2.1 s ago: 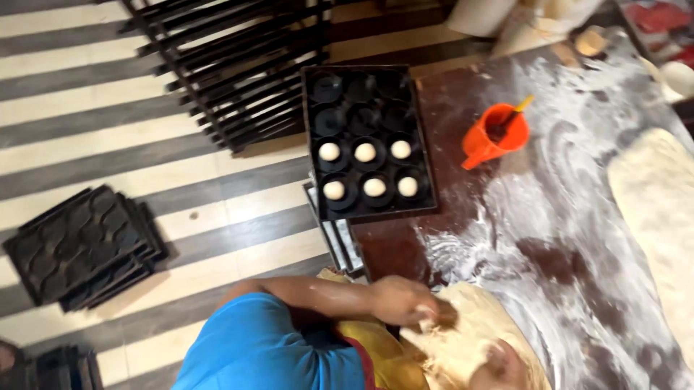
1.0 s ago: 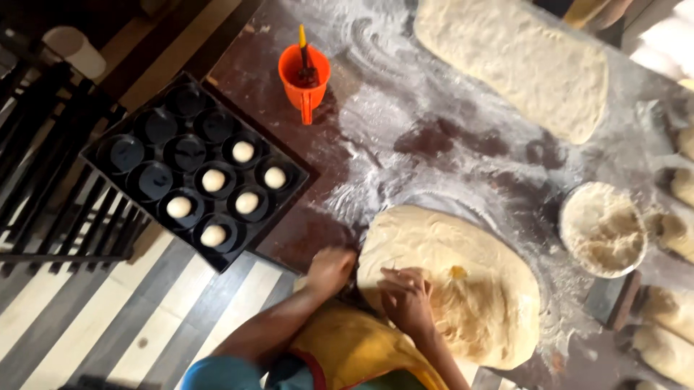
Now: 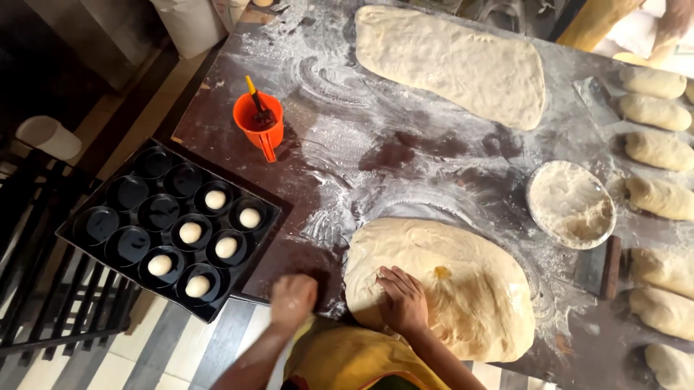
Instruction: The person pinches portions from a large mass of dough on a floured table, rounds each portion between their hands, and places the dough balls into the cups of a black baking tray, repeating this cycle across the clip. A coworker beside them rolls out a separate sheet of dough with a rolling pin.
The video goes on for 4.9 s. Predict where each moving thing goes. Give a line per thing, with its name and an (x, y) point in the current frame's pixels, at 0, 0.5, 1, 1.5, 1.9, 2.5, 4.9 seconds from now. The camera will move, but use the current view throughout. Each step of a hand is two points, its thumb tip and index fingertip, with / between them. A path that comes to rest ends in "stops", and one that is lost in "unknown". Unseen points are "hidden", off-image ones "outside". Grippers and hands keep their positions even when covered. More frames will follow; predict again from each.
small round dough ball: hidden (300, 269) (306, 284) (306, 284) (306, 284) (306, 284) (298, 289)
left hand: (312, 284)/(313, 279) (314, 257)/(300, 244) (469, 319)/(476, 277) (424, 293)/(422, 293) (446, 269)/(427, 267) (392, 314)/(399, 302) (306, 292)/(305, 283)
right hand: (385, 296)/(380, 280) (460, 298)/(468, 285) (491, 319)/(525, 312) (489, 322)/(520, 313) (489, 320)/(517, 311) (489, 317)/(517, 308) unknown

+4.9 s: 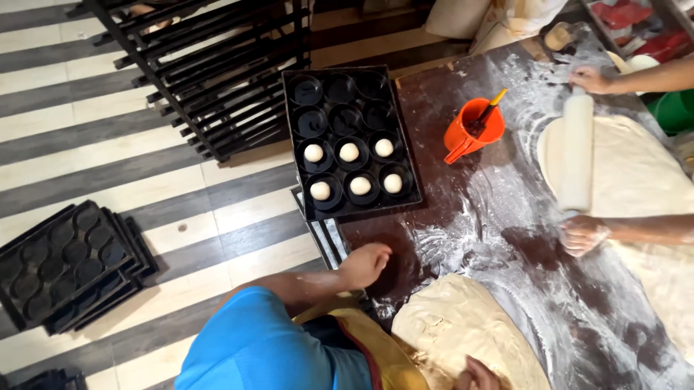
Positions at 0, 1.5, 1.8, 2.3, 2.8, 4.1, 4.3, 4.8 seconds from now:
small round dough ball: (385, 258) (430, 319) hidden hidden hidden hidden hidden hidden
left hand: (391, 266)/(394, 259) (439, 334)/(438, 329) (422, 298)/(424, 295) (419, 257)/(421, 244) (406, 260)/(412, 253) (376, 255)/(375, 249) (420, 296)/(424, 291) (439, 330)/(442, 334)

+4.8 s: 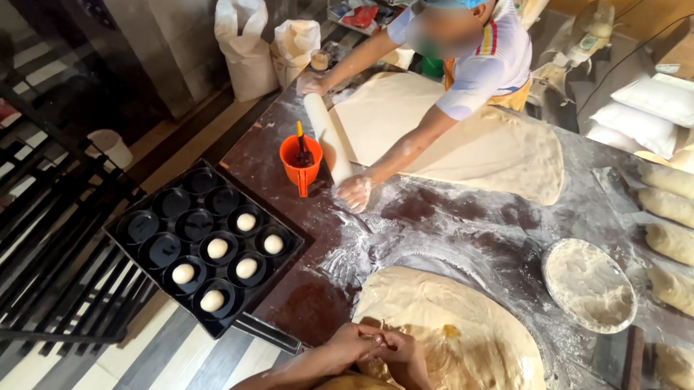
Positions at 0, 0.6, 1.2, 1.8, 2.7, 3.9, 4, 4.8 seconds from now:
left hand: (382, 338)/(388, 339) (315, 340)/(314, 321) (310, 298)/(309, 291) (319, 309)/(320, 301) (360, 255)/(345, 228) (310, 325)/(315, 318) (305, 303)/(308, 295) (300, 294)/(301, 288)
right hand: (373, 349)/(367, 338) (402, 346)/(398, 341) (388, 345)/(396, 324) (379, 345)/(390, 317) (379, 343)/(391, 318) (377, 344)/(385, 318) stops

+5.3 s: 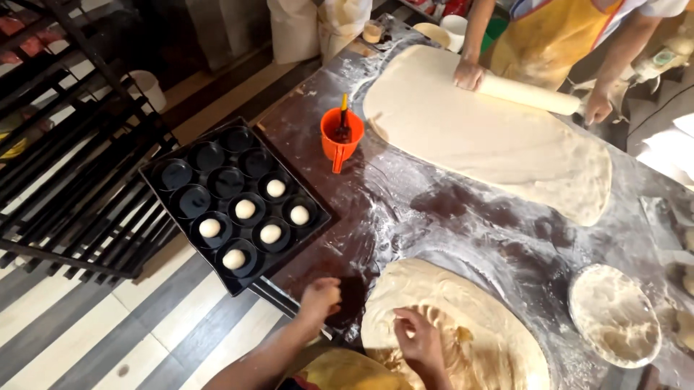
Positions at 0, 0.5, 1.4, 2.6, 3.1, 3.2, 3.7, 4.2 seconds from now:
small round dough ball: hidden (383, 317) hidden hidden hidden (198, 196) stops
left hand: (330, 287)/(333, 283) (390, 315)/(392, 315) (338, 275)/(344, 266) (205, 197)/(199, 189) (208, 187)/(206, 183) (255, 212)/(250, 209) (343, 318)/(345, 317) (221, 200)/(216, 196)
right hand: (400, 322)/(402, 310) (393, 328)/(392, 323) (421, 342)/(428, 312) (396, 315)/(417, 292) unknown

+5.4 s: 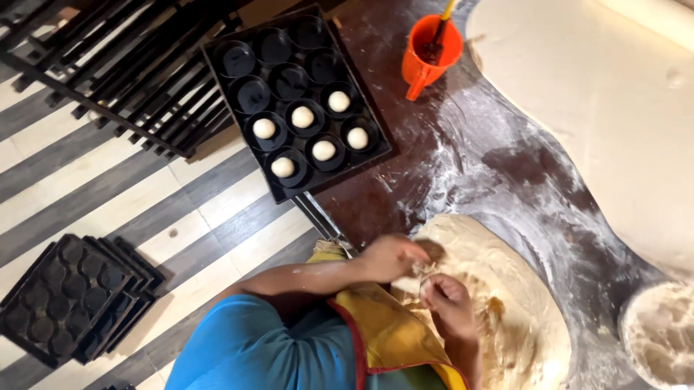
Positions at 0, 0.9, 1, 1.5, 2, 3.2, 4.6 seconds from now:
left hand: (415, 263)/(425, 258) (379, 200)/(387, 190) (390, 210)/(398, 204) (376, 236)/(385, 231) (352, 220)/(359, 216) (378, 241)/(380, 238) (447, 301)/(439, 290)
right hand: (432, 289)/(428, 288) (440, 284)/(444, 276) (443, 285)/(445, 278) (438, 288)/(440, 283) (425, 273)/(427, 264) (395, 256)/(414, 231) (445, 329)/(458, 321)

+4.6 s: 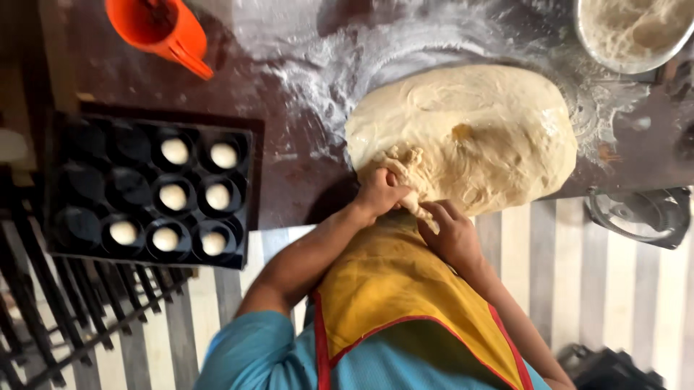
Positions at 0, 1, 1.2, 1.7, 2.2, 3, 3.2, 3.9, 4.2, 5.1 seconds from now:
pinched portion of dough: (412, 203) (407, 180) (400, 207) (396, 195) (373, 186) hidden hidden hidden hidden hidden
small dough scrap: hidden hidden hidden hidden hidden hidden (429, 145) (421, 150) (412, 159) hidden
left hand: (411, 191)/(399, 188) (411, 198)/(411, 147) (398, 199)/(406, 178) (379, 224)/(365, 158) (382, 224)/(359, 174) (307, 219)/(305, 219) (309, 171)/(303, 162) (325, 181)/(329, 178) (291, 162)/(290, 156) (283, 179)/(280, 171)
right hand: (421, 223)/(423, 207) (402, 191)/(397, 183) (406, 221)/(399, 211) (412, 188)/(400, 145) (377, 188)/(363, 179) unknown

